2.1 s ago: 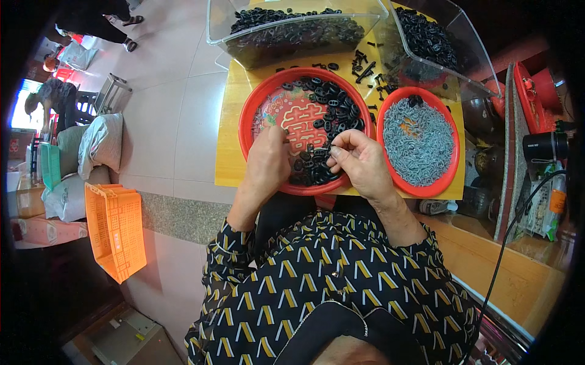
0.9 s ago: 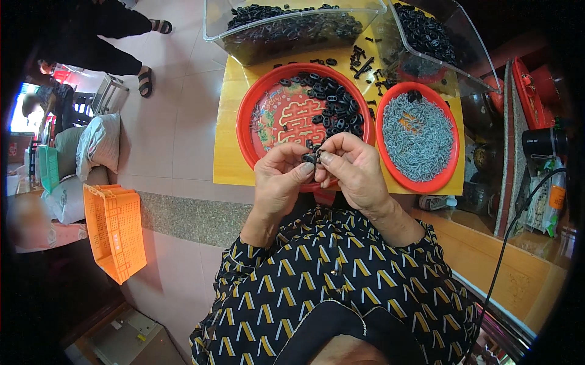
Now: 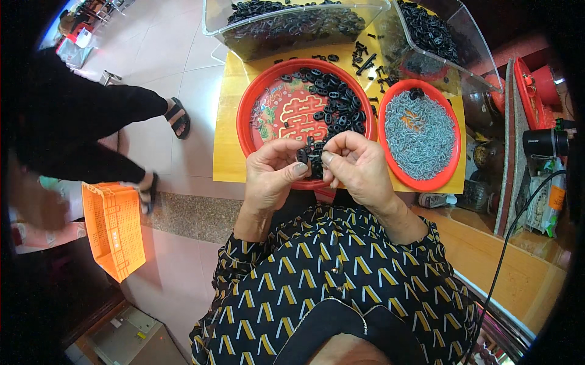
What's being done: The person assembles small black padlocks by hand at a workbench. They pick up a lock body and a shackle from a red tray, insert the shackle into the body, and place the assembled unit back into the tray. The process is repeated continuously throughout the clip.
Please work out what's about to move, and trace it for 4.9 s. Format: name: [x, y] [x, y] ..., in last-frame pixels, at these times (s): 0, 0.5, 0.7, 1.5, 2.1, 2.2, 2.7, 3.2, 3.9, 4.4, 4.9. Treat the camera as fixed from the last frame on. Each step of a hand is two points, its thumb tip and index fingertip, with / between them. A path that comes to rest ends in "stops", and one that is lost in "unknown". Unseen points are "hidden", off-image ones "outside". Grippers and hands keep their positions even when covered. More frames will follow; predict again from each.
black oval lock body: [302, 157] [306, 157] [307, 157] [312, 159] [316, 164] [317, 166] [315, 161] [307, 157] [308, 161] hidden hidden
left hand: [304, 169]/[301, 144] [311, 169]/[307, 145] [313, 167]/[308, 145] [315, 169]/[312, 147] [316, 171]/[316, 152] [318, 172]/[319, 153] [317, 170]/[316, 151] [310, 166]/[305, 143] [310, 171]/[308, 147] [270, 153]/[262, 136] [248, 145]/[244, 132]
right hand: [326, 156]/[324, 153] [326, 157]/[327, 153] [326, 157]/[327, 154] [324, 159]/[325, 156] [328, 162]/[324, 158] [329, 164]/[325, 158] [323, 160]/[319, 155] [328, 155]/[320, 156] [314, 159]/[312, 164] [416, 65]/[407, 65] [321, 141]/[315, 139]

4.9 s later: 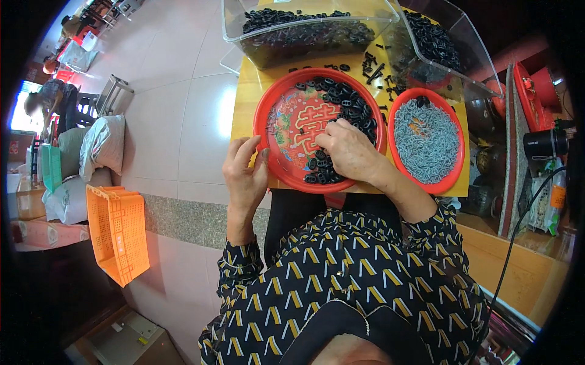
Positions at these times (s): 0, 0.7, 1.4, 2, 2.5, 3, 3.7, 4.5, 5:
small black shackle: hidden hidden hidden [328, 154] [327, 156] [333, 155] [356, 143] [335, 157] [336, 160]
left hand: [263, 151]/[259, 138] [284, 107]/[281, 104] [306, 136]/[305, 130] [311, 150]/[315, 150] [315, 152]/[319, 152] [328, 155]/[331, 157] [328, 135]/[325, 123] [319, 168]/[317, 151] [318, 173]/[317, 153]
right hand: [333, 148]/[327, 145] [329, 152]/[324, 145] [344, 144]/[343, 141] [331, 159]/[328, 153] [329, 161]/[328, 155] [335, 159]/[335, 159] [359, 147]/[357, 143] [342, 159]/[337, 155] [340, 163]/[338, 160]

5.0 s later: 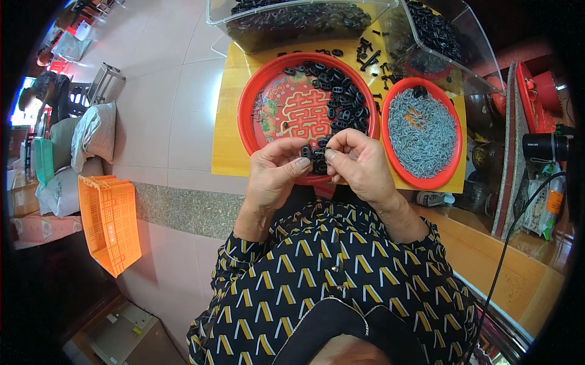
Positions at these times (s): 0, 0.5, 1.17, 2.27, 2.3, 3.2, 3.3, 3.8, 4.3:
black oval lock body: [306, 152] [310, 155] [312, 156] [318, 162] [318, 162] [318, 158] hidden hidden hidden
left hand: [305, 163]/[305, 142] [310, 165]/[311, 143] [313, 167]/[313, 147] [316, 167]/[318, 150] [316, 167]/[318, 151] [316, 170]/[315, 146] [309, 170]/[305, 147] [297, 167]/[296, 149] [288, 157]/[286, 141]
right hand: [328, 153]/[327, 150] [328, 157]/[329, 154] [327, 158]/[328, 158] [327, 161]/[326, 158] [326, 161]/[326, 158] [325, 156]/[324, 159] [362, 117]/[359, 122] [352, 111]/[352, 105] [346, 123]/[344, 119]

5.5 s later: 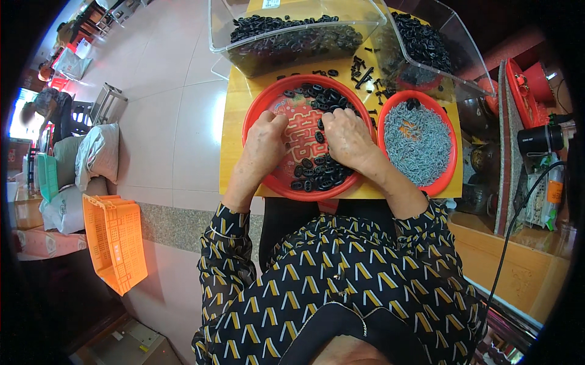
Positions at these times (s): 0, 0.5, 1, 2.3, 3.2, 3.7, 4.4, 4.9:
black oval lock body: [319, 137] [319, 137] [319, 137] [319, 137] [319, 137] [312, 148] [302, 164] [303, 166]
small black shackle: hidden hidden hidden [317, 162] [322, 164] [346, 147] [327, 158] [318, 164]
left hand: [289, 137]/[283, 126] [287, 135]/[287, 131] [302, 150]/[300, 150] [305, 161]/[300, 153] [316, 168]/[314, 165] [319, 139]/[314, 132] [300, 170]/[300, 152] [301, 174]/[303, 153]
right hand: [333, 133]/[332, 126] [335, 135]/[333, 130] [308, 156]/[302, 153] [321, 163]/[320, 159] [323, 167]/[324, 167] [348, 150]/[347, 147] [330, 160]/[329, 157] [321, 168]/[320, 164]

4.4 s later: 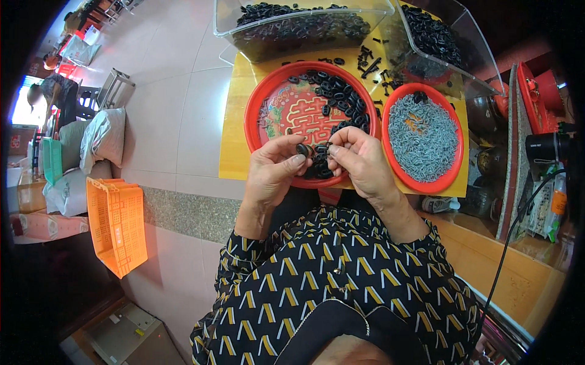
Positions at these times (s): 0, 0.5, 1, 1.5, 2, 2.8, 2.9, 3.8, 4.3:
black oval lock body: [303, 150] [303, 152] [306, 154] [304, 154] [315, 159] [310, 157] [306, 157] [311, 159] [313, 159]
small black shackle: [328, 145] [319, 150] [322, 151] [321, 152] [321, 147] [325, 148] [326, 151] [323, 157] hidden
left hand: [300, 156]/[301, 138] [301, 160]/[304, 139] [304, 162]/[307, 141] [303, 162]/[305, 144] [314, 163]/[315, 148] [308, 162]/[314, 146] [303, 163]/[309, 146] [312, 167]/[314, 149] [311, 166]/[315, 150]
right hand: [332, 148]/[330, 144] [322, 155]/[321, 151] [326, 154]/[325, 150] [325, 154]/[324, 152] [327, 146]/[321, 142] [332, 150]/[328, 145] [330, 154]/[326, 147] [326, 161]/[322, 155] [322, 159]/[319, 154]

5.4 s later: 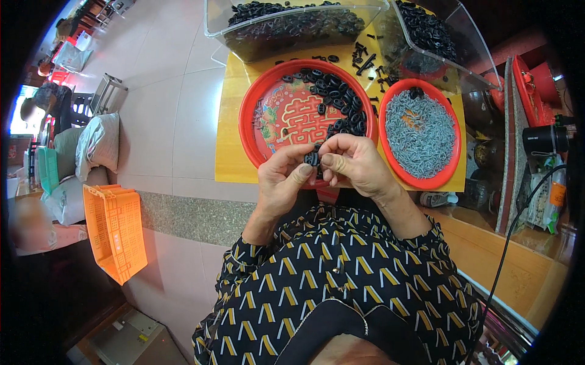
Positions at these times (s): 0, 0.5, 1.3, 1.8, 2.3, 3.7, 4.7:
left hand: [311, 168]/[311, 147] [282, 163]/[277, 145] [282, 160]/[280, 148] [293, 159]/[291, 146] [305, 168]/[301, 164] [292, 158]/[289, 158] [295, 152]/[297, 150]
right hand: [324, 158]/[322, 157] [422, 59]/[411, 53] [317, 139]/[318, 137] [337, 124]/[339, 128] [306, 160]/[309, 161] [334, 125]/[331, 121] [318, 148]/[315, 143]

